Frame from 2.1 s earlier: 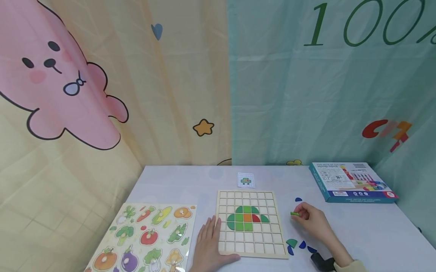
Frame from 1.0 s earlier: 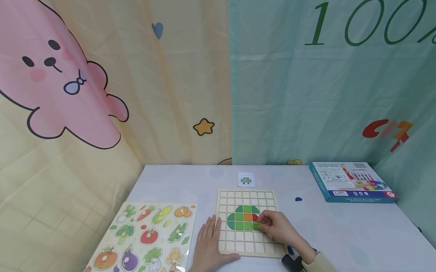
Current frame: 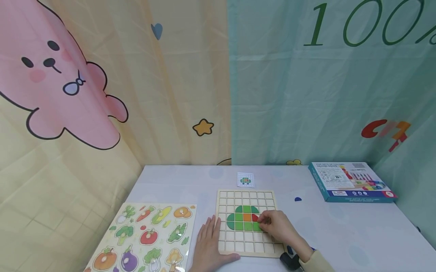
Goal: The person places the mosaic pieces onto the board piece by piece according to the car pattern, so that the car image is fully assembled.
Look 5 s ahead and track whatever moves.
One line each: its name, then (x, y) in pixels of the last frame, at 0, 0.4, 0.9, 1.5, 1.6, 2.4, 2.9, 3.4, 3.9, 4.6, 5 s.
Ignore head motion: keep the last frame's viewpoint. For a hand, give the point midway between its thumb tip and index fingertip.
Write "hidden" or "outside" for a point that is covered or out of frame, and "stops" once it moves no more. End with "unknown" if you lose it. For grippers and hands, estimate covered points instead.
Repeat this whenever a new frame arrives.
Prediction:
dark green quarter-circle tile: (291, 242) (291, 242) (291, 242) (291, 242) (291, 242) (292, 238) (291, 238) (287, 224) (276, 216) (267, 226) (266, 226)
right hand: (257, 227) (256, 228) (278, 221) (292, 238) (292, 243) (292, 242) (291, 241) (286, 227) (274, 218) (267, 225) (267, 226)

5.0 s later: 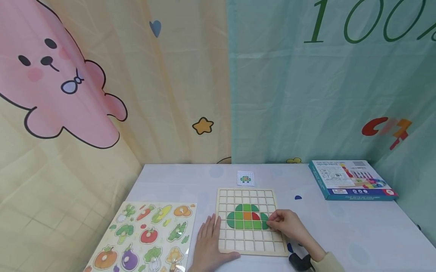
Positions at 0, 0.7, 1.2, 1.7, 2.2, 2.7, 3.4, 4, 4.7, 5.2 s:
blue semicircle tile: (298, 197) (298, 197) (298, 197) (298, 198) (297, 198) (296, 204) (297, 209) (291, 213) (251, 224) (239, 231)
right hand: (268, 225) (268, 226) (275, 218) (296, 200) (297, 201) (297, 208) (299, 212) (291, 216) (250, 227) (238, 234)

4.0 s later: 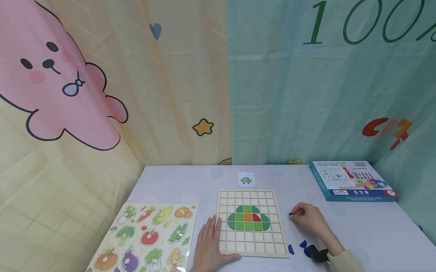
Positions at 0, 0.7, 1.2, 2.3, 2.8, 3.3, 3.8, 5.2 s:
blue semicircle tile: (292, 214) (251, 225) (240, 232) stops
right hand: (291, 217) (250, 228) (239, 235) (238, 237) (239, 237) (270, 231) (297, 240) (300, 243)

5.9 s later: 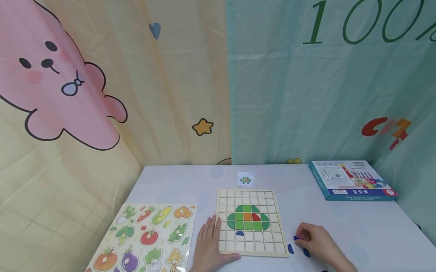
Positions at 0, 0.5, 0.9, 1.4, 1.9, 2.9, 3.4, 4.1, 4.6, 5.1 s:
blue semicircle tile: (296, 238) (268, 236) (248, 237) (239, 238) stops
right hand: (294, 242) (265, 241) (246, 241) (238, 241) (238, 241) (242, 238) (275, 228) (288, 245) (288, 249) (290, 250)

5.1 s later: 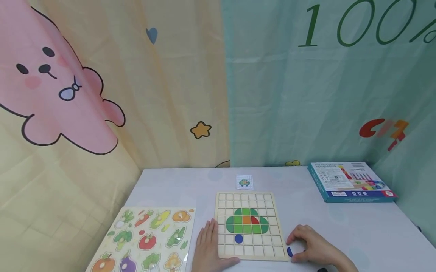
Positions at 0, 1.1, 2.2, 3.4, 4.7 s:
blue semicircle tile: (290, 252) (292, 249) (289, 245) (259, 236) (257, 237)
right hand: (289, 253) (292, 253) (285, 249) (255, 239) (256, 240)

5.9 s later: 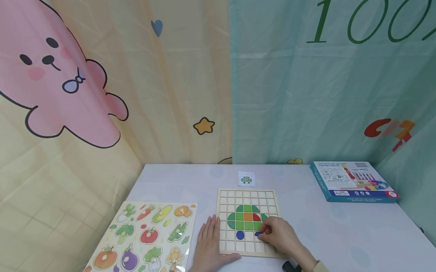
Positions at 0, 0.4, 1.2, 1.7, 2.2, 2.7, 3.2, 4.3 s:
blue semicircle tile: hidden hidden (306, 253) (305, 254) (301, 251) (301, 253) (297, 250) (259, 239)
right hand: (258, 238) (261, 239) (308, 255) (303, 261) (296, 256) (297, 257) (293, 255) (259, 242)

